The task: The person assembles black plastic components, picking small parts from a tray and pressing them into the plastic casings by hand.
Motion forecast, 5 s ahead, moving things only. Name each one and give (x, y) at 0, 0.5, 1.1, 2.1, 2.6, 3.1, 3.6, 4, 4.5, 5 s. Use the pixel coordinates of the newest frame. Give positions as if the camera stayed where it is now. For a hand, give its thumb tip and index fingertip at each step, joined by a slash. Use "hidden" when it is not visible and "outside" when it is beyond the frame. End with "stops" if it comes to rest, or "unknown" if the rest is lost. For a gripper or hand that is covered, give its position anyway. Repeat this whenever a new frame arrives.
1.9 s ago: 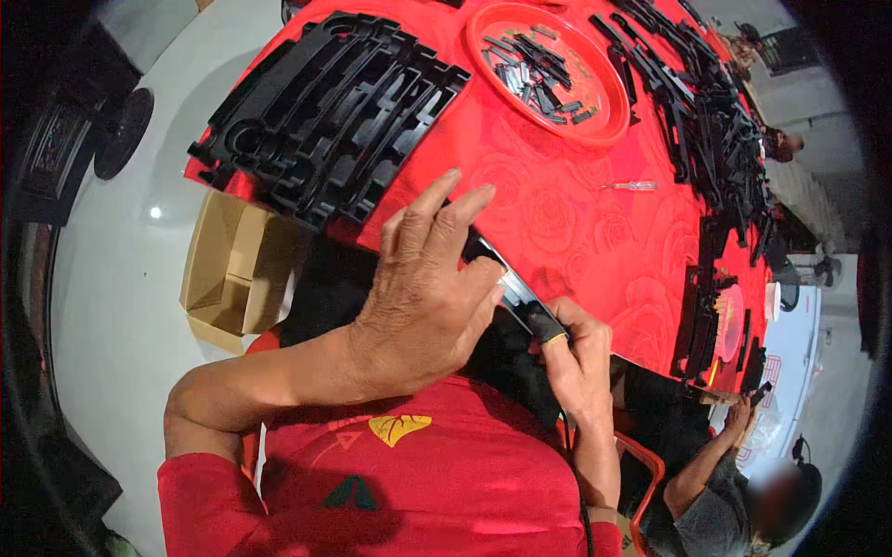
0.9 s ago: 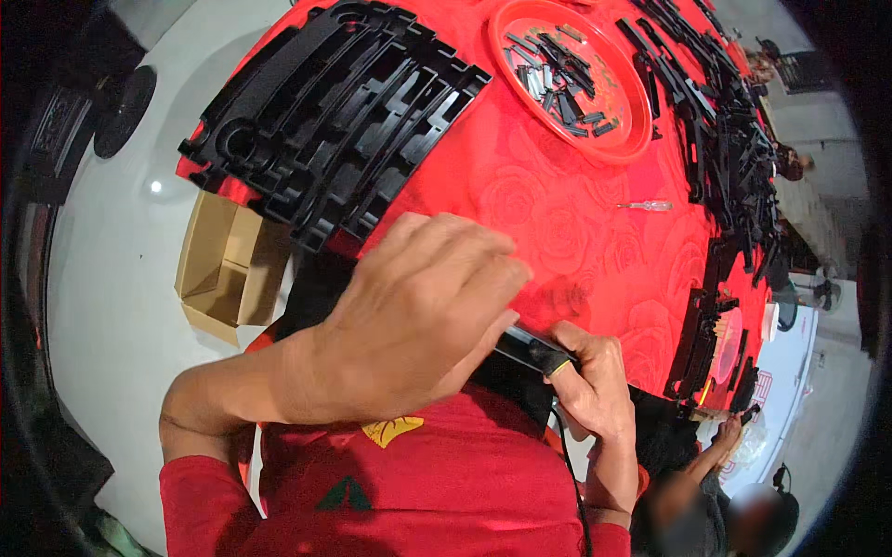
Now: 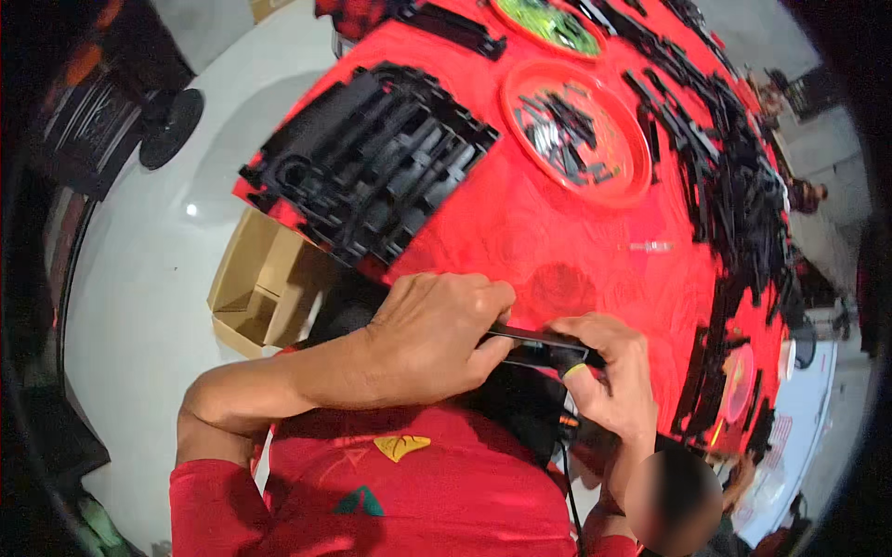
long black plastic casing: (513, 345) (515, 307) (354, 105) hidden hidden hidden hidden hidden hidden hidden
long black plastic casing: hidden hidden hidden (689, 201) (524, 332) (528, 333) (523, 328) (524, 337) (523, 335) (522, 343)
small black plastic insert: hidden hidden hidden hidden hidden (604, 170) (579, 258) (545, 347) (534, 343) (532, 348)
left hand: (502, 339)/(489, 318) (506, 341)/(489, 284) (362, 133)/(343, 104) (453, 275)/(489, 221) (488, 347)/(511, 315) (488, 343)/(509, 327) (490, 344)/(510, 328) (491, 347)/(508, 328) (484, 351)/(509, 328) (481, 359)/(504, 335)
right hand: (562, 369)/(559, 330) (575, 240)/(565, 220) (573, 291)/(563, 275) (683, 238)/(678, 234) (568, 373)/(568, 325) (608, 181)/(606, 164) (631, 217)/(627, 204) (565, 363)/(552, 350) (556, 362)/(548, 349) (556, 369)/(552, 359)

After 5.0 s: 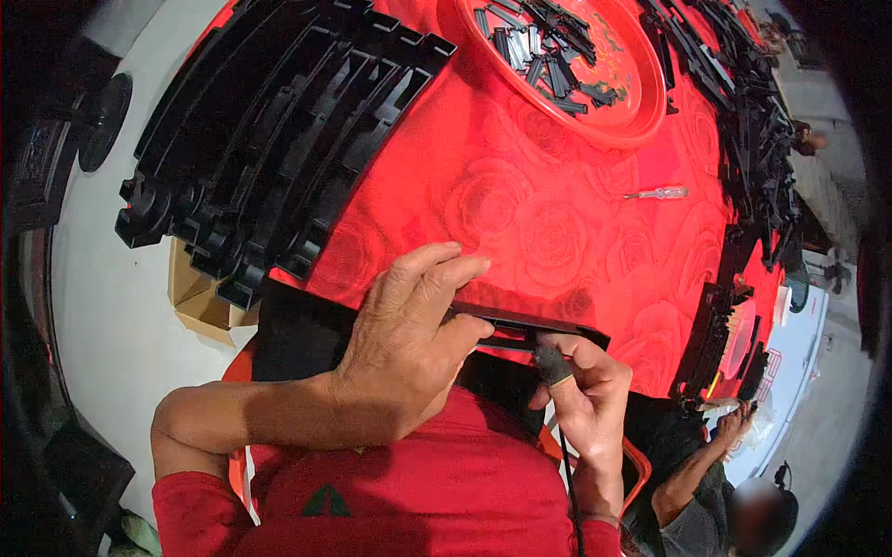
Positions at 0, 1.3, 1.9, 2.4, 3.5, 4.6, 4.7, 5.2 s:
left hand: (451, 353)/(477, 330) (445, 338)/(467, 316) (448, 338)/(475, 318) (462, 339)/(477, 314) (459, 348)/(468, 334) (469, 358)/(497, 337) (472, 364)/(499, 342) (467, 368)/(498, 347)
right hand: (545, 357)/(541, 342) (536, 351)/(534, 333) (542, 355)/(536, 332) (640, 105)/(633, 95) (638, 245)/(623, 217) (547, 380)/(530, 337) (546, 382)/(528, 337) (563, 391)/(549, 352)

